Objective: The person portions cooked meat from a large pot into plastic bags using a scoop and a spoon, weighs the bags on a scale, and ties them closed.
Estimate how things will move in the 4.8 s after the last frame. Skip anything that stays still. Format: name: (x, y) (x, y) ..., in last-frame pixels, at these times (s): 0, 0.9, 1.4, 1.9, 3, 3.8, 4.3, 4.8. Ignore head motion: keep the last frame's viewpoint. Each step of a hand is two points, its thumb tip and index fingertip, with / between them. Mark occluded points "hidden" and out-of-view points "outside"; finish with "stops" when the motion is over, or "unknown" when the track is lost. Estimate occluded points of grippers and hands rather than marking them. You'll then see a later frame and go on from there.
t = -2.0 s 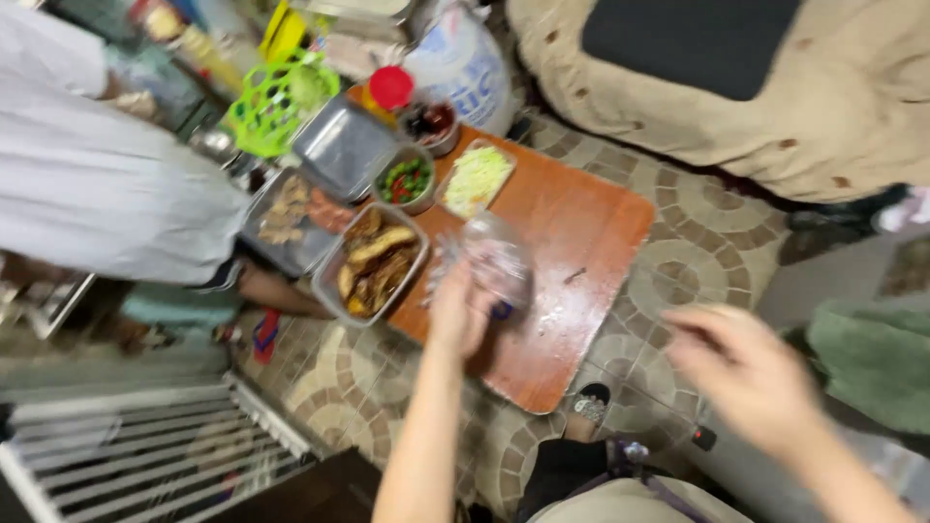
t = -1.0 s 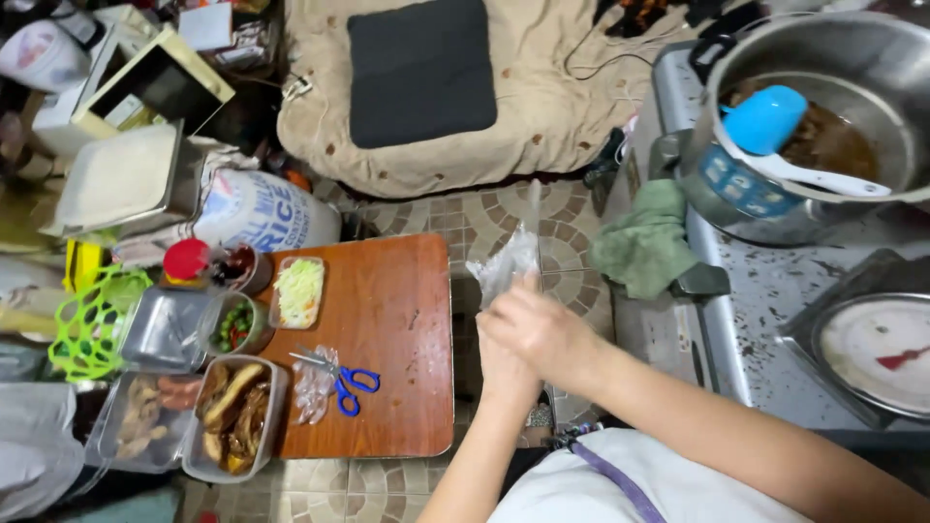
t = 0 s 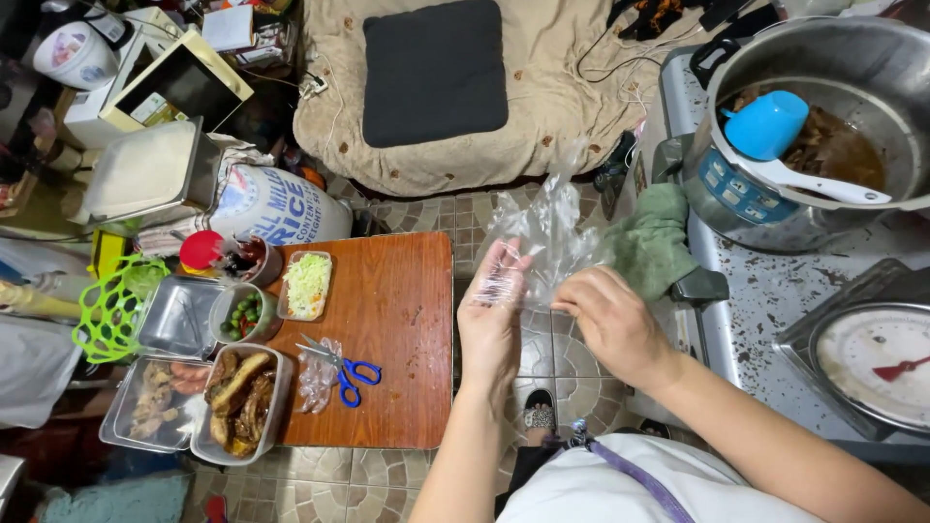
left hand: (523, 275)/(499, 242) (476, 259)/(522, 251) (500, 291)/(553, 285) (456, 277)/(516, 248) (613, 334)/(624, 311) (531, 258)/(524, 214) (461, 268)/(521, 216) (453, 270)/(531, 218)
right hand: (553, 302)/(550, 300) (546, 324)/(539, 307) (624, 210)/(614, 214) (633, 240)/(650, 204) (600, 248)/(591, 240) (562, 294)/(565, 269) (540, 337)/(536, 334) (535, 355)/(531, 354)

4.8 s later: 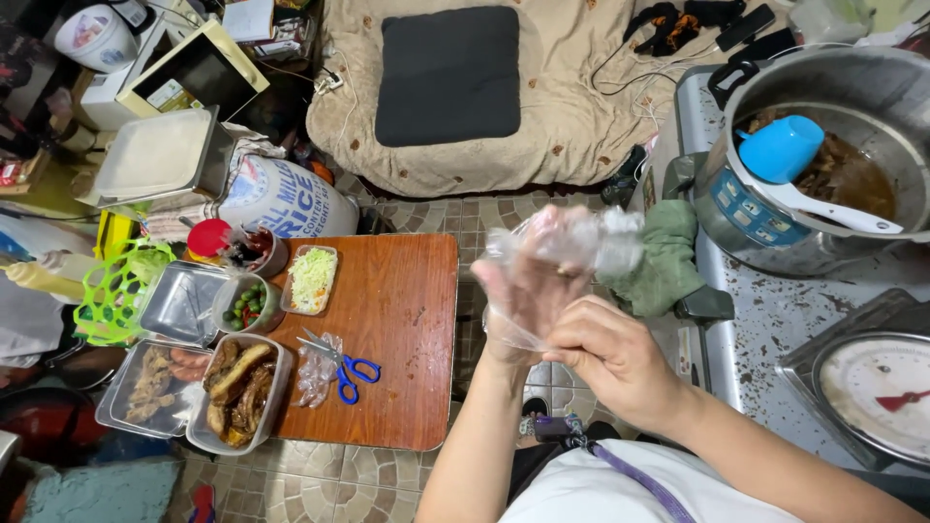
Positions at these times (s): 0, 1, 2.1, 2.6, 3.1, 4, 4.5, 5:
left hand: (467, 263)/(547, 216) (484, 253)/(578, 216) (602, 327)/(624, 321) (614, 295)/(628, 297) (516, 283)/(574, 225) (578, 278)/(574, 226) (612, 297)/(594, 236) (563, 266)/(600, 243)
right hand: (544, 351)/(540, 350) (551, 369)/(546, 358) (713, 230)/(711, 234) (638, 268)/(632, 267) (681, 259)/(667, 255) (604, 303)/(619, 281) (590, 330)/(582, 324) (647, 263)/(639, 237)

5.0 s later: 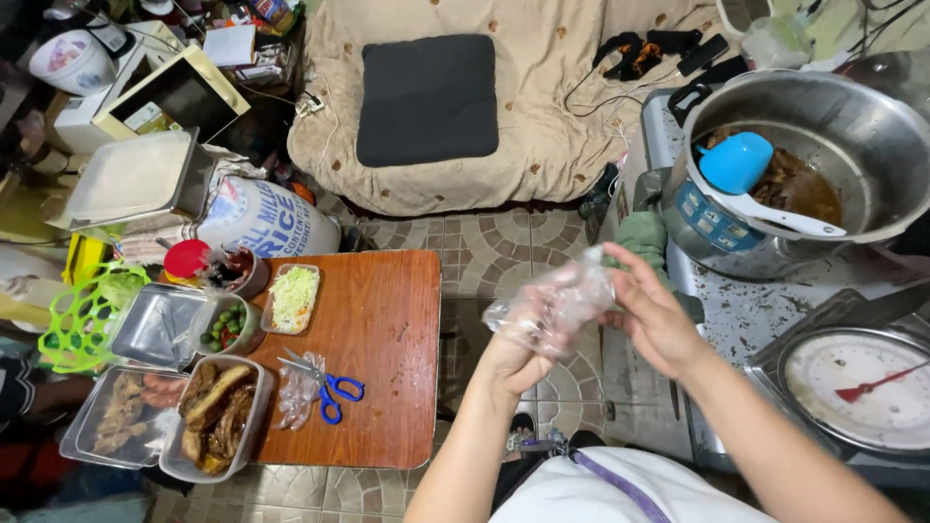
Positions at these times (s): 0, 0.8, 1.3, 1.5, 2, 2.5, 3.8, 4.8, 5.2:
left hand: (542, 279)/(577, 256) (581, 307)/(575, 267) (573, 287)/(556, 257) (547, 272)/(532, 249) (599, 280)/(606, 251) (594, 257)/(589, 199) (489, 245)/(564, 206) (464, 250)/(538, 187) (507, 245)/(613, 174)
right hand: (622, 275)/(613, 251) (620, 248)/(623, 243) (597, 300)/(596, 287) (595, 300)/(587, 295) (574, 324)/(555, 326) (541, 363)/(540, 354) (591, 312)/(601, 290) (590, 382)/(589, 381) (613, 395)/(617, 402)

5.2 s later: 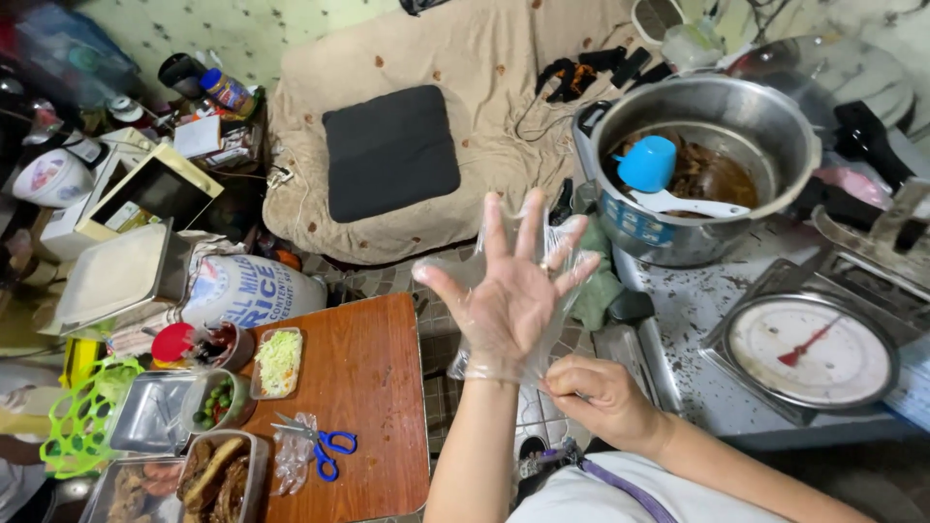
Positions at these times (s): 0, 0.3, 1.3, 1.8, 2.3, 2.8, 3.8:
clear plastic bag: hidden hidden outside outside outside outside (661, 198)
left hand: (419, 273)/(496, 195) (455, 255)/(536, 206) (627, 238)/(645, 224) (624, 230)/(651, 220) (863, 221)/(893, 145) outside (559, 164)/(558, 171)
right hand: (549, 393)/(553, 398) (575, 397)/(578, 399) (670, 408)/(680, 407) outside outside outside (767, 195)/(755, 184)

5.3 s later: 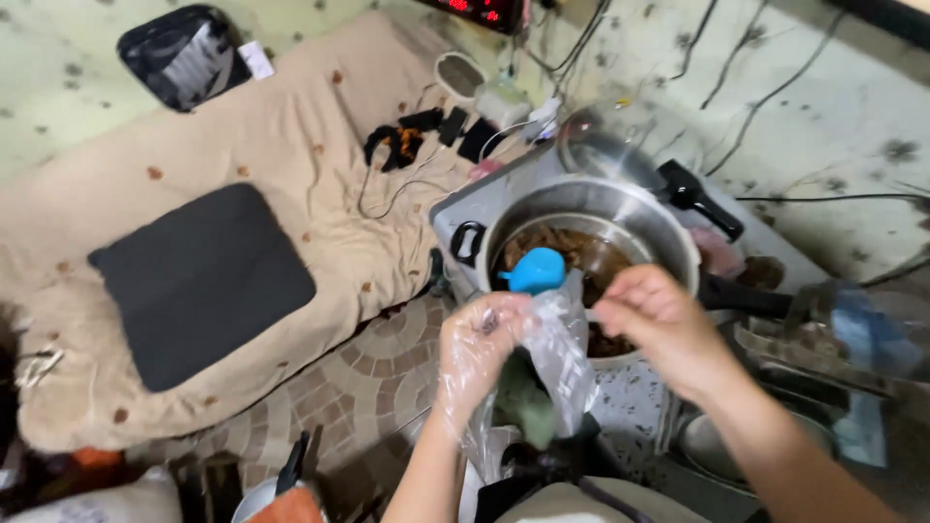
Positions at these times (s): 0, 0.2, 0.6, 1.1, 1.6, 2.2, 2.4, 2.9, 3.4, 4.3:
clear plastic bag: (559, 349) (556, 362) (545, 359) (497, 407) (520, 361) (497, 395) (505, 387) (524, 386) (412, 377) (462, 398)
blue plastic scoop: (536, 272) (536, 272) (536, 272) (536, 272) (536, 272) (536, 272) (536, 272) (536, 272) (536, 272) (568, 283)
left hand: (540, 324)/(527, 307) (538, 324)/(521, 297) (520, 335)/(504, 311) (389, 408)/(398, 375) (288, 368)/(285, 368) (474, 378)/(460, 331) (463, 355)/(450, 324) (489, 364)/(486, 354) (376, 374)/(355, 354) (429, 409)/(423, 370)
right hand: (598, 313)/(606, 295) (586, 324)/(581, 301) (562, 337)/(553, 325) (566, 330)/(542, 309) (538, 332)/(549, 318) (526, 447)/(549, 425) (559, 456)/(587, 443) (602, 434)/(605, 432) (573, 304)/(569, 277) (548, 292)/(553, 265)

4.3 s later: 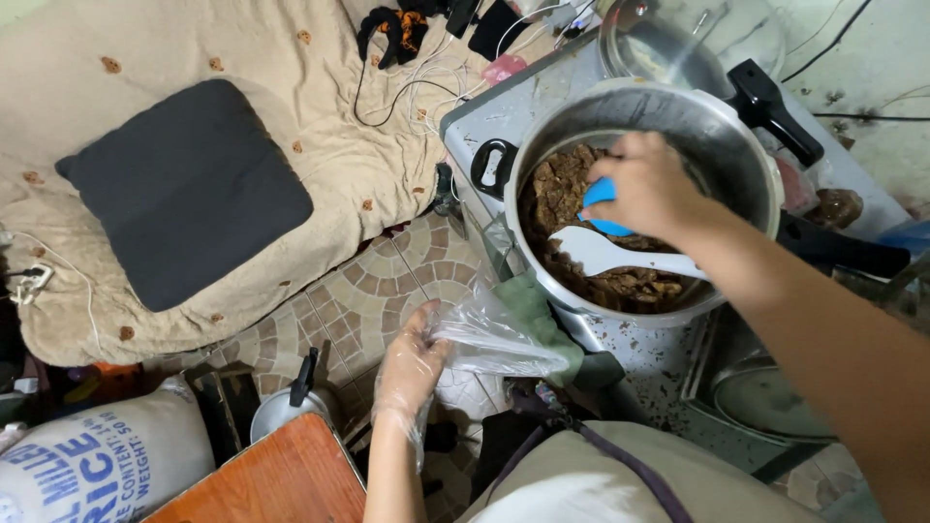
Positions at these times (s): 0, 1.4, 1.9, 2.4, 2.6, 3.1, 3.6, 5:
clear plastic bag: (487, 338) (505, 341) (499, 337) (489, 351) stops
blue plastic scoop: (609, 206) (644, 193) (651, 149) (645, 183) (648, 189) stops
right hand: (583, 216)/(591, 184) (635, 209)/(659, 174) (712, 143)/(644, 140) (669, 152)/(629, 174) (670, 157)/(630, 178) (664, 163)/(629, 182) stops

